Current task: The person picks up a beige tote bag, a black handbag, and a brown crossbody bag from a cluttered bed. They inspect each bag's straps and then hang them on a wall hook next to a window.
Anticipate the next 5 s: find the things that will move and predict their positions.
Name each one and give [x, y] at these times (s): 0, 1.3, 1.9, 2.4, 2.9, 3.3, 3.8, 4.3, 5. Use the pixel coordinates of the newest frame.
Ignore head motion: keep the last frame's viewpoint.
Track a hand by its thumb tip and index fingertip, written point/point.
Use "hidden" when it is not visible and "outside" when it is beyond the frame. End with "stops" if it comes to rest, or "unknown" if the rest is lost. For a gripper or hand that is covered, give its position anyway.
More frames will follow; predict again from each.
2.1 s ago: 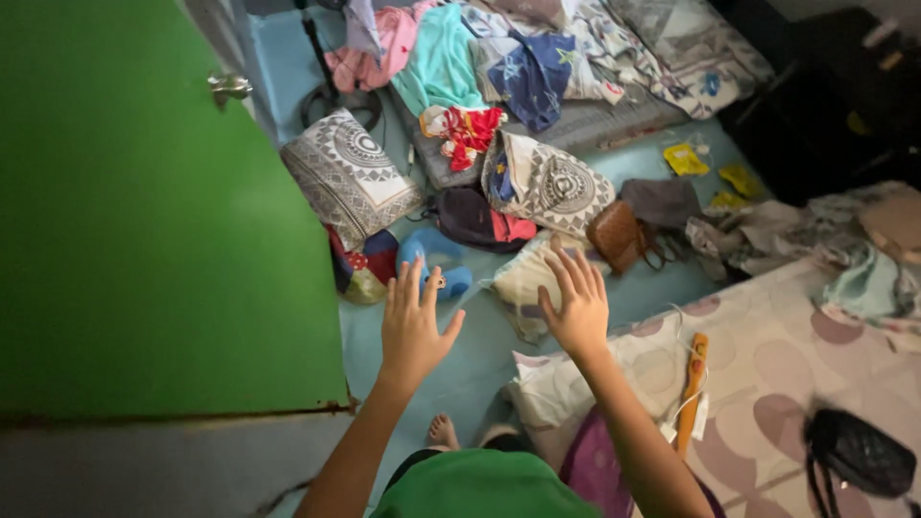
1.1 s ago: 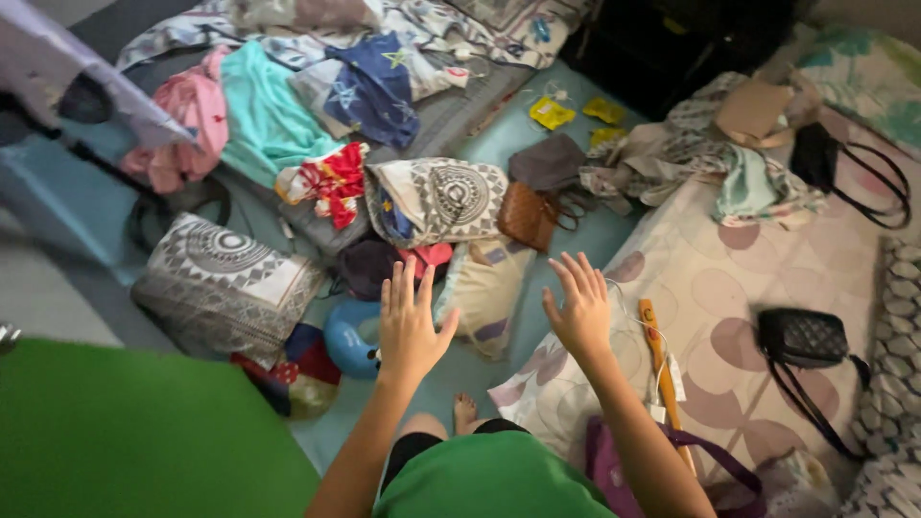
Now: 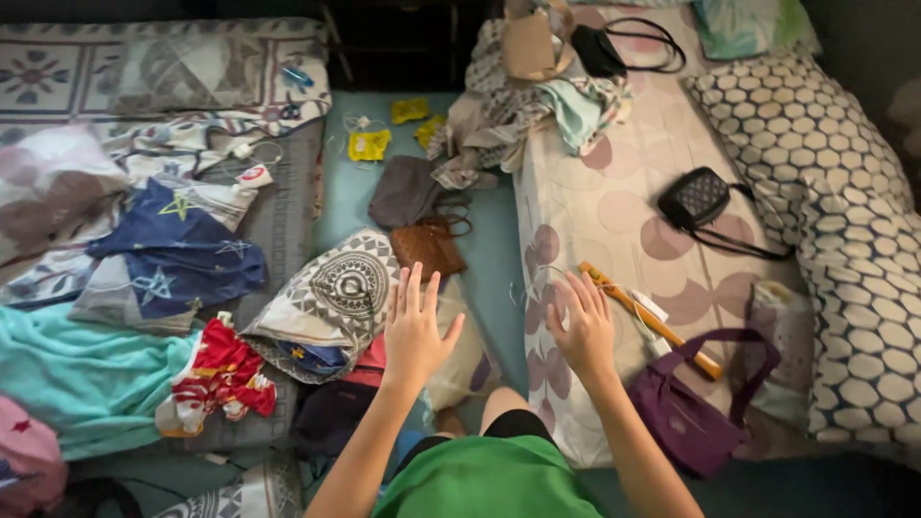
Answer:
left hand: [460, 315]/[434, 272] [471, 303]/[447, 261] [482, 276]/[462, 229] [483, 272]/[460, 226] [490, 253]/[463, 211] [488, 243]/[460, 201] [474, 236]/[446, 195] [464, 216]/[439, 172] [442, 189]/[431, 155]
right hand: [554, 306]/[560, 281] [555, 283]/[557, 259] [547, 267]/[548, 240] [546, 256]/[548, 228] [547, 234]/[545, 209] [543, 230]/[540, 203] [535, 221]/[533, 196] [522, 205]/[520, 181] [475, 173]/[474, 155]

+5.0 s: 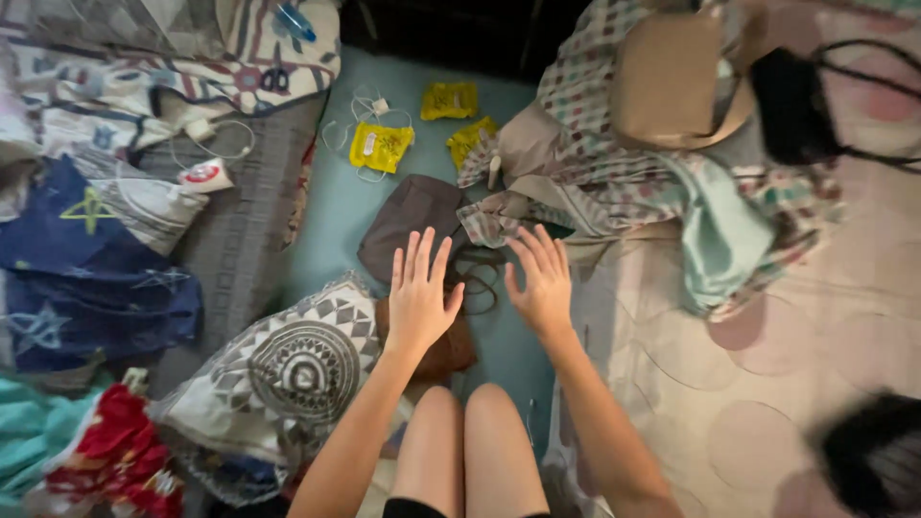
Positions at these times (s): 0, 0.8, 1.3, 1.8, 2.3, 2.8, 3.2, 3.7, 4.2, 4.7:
brown patterned crossbody bag: [436, 345] [406, 284] [413, 294] [429, 306] [455, 310] [400, 389] [395, 419] [380, 463] [360, 485] outside
left hand: [460, 286]/[446, 240] [428, 268]/[439, 258] [435, 273]/[441, 267] [442, 281]/[445, 275] [436, 307]/[437, 298] [419, 309]/[437, 279] [404, 264]/[415, 249] [463, 350]/[465, 342] [480, 337]/[490, 327] [408, 409]/[471, 458]
right hand: [512, 265]/[512, 241] [469, 277]/[458, 256] [466, 281]/[469, 276] [471, 290]/[475, 283] [473, 317]/[478, 306] [468, 306]/[472, 284] [461, 370]/[460, 321] [320, 456]/[322, 407] [404, 444]/[372, 397] [313, 480]/[237, 476]

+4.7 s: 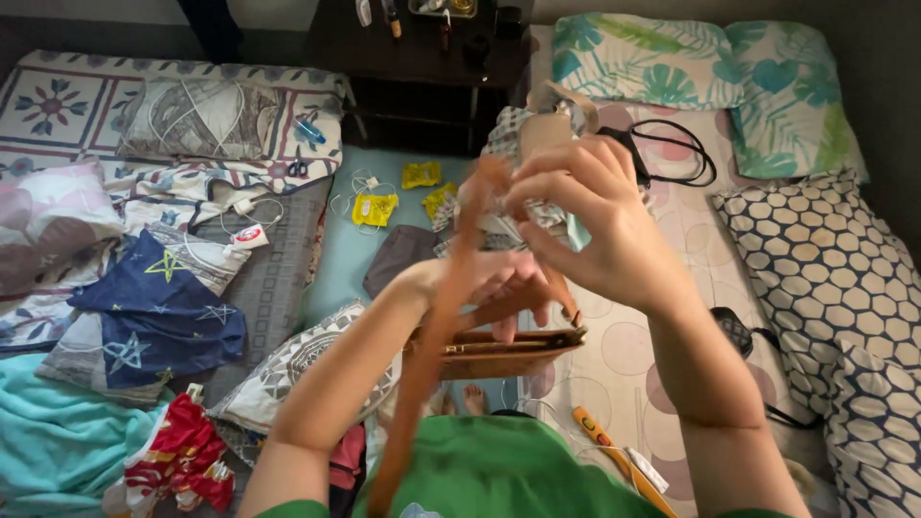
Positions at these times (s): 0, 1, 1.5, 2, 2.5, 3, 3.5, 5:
brown patterned crossbody bag: [492, 354] [457, 301] [500, 346] [492, 342] [539, 291] [431, 319] [507, 306] [498, 324]
left hand: [533, 255]/[562, 306] [537, 187]/[582, 180] [537, 208]/[579, 229] [526, 296]/[573, 319] [499, 221]/[495, 241] [538, 215]/[528, 211] [540, 233]/[526, 205] [483, 285]/[495, 303]
right hand: [529, 231]/[518, 198] [525, 276]/[513, 259] [561, 229]/[544, 246] [614, 310]/[561, 289] [574, 243]/[559, 206] [543, 226]/[547, 187] [552, 233]/[551, 215] [642, 218]/[627, 187]

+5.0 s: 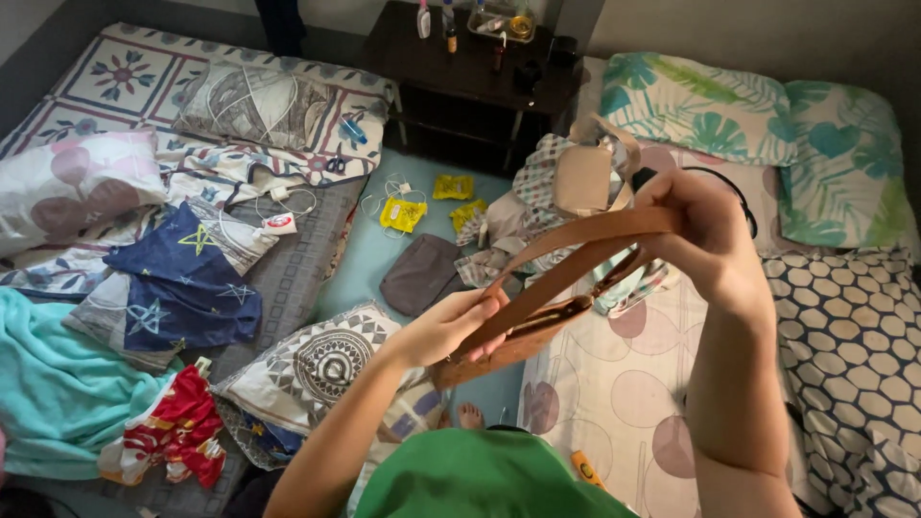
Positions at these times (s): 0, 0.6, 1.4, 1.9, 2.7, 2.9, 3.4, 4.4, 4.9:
brown patterned crossbody bag: [507, 342] [483, 369] [508, 318] [460, 356] [449, 343] [447, 334] [453, 333] [476, 334] [501, 345]
left hand: [495, 304]/[505, 322] [511, 312]/[507, 291] [476, 304]/[474, 291] [485, 295]/[486, 308] [467, 294]/[457, 292] [443, 285]/[431, 290] [450, 277]/[435, 285] [476, 301]/[469, 286] [453, 264]/[452, 249]
right hand: [653, 249]/[641, 218] [580, 305]/[570, 262] [697, 191]/[709, 156] [621, 297]/[604, 269] [585, 303]/[584, 276] [590, 305]/[588, 283] [560, 315]/[549, 297] [589, 260]/[574, 253] [558, 295]/[548, 282]

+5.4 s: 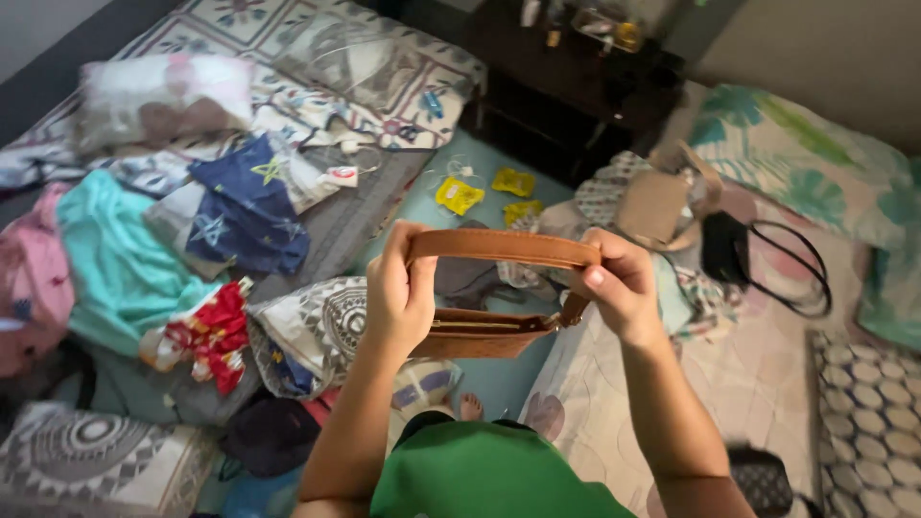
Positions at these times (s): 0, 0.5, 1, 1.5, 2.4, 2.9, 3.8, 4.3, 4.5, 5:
brown patterned crossbody bag: [478, 334] [440, 381] [359, 432] [184, 464] outside outside outside outside outside hidden
left hand: [431, 244]/[430, 240] [360, 304]/[361, 301] [287, 399]/[272, 379] [74, 456]/[32, 420] outside outside unknown
right hand: [590, 272]/[583, 275] [538, 278]/[531, 273] [510, 289]/[502, 285] [301, 210]/[312, 215] unknown

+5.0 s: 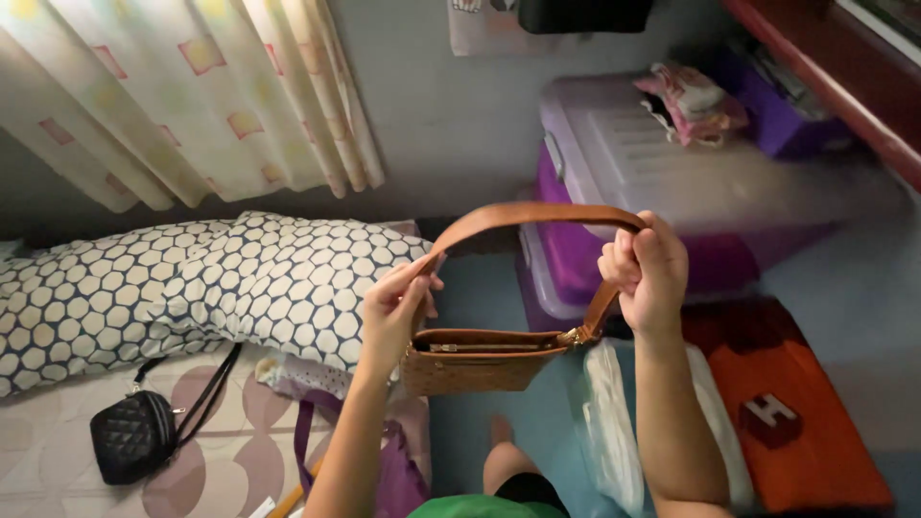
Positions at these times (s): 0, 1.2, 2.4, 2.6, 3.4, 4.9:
brown patterned crossbody bag: [478, 363] [488, 47] outside outside outside outside
left hand: [425, 278]/[433, 254] outside outside outside outside outside
right hand: [657, 234]/[632, 253] outside outside outside outside outside

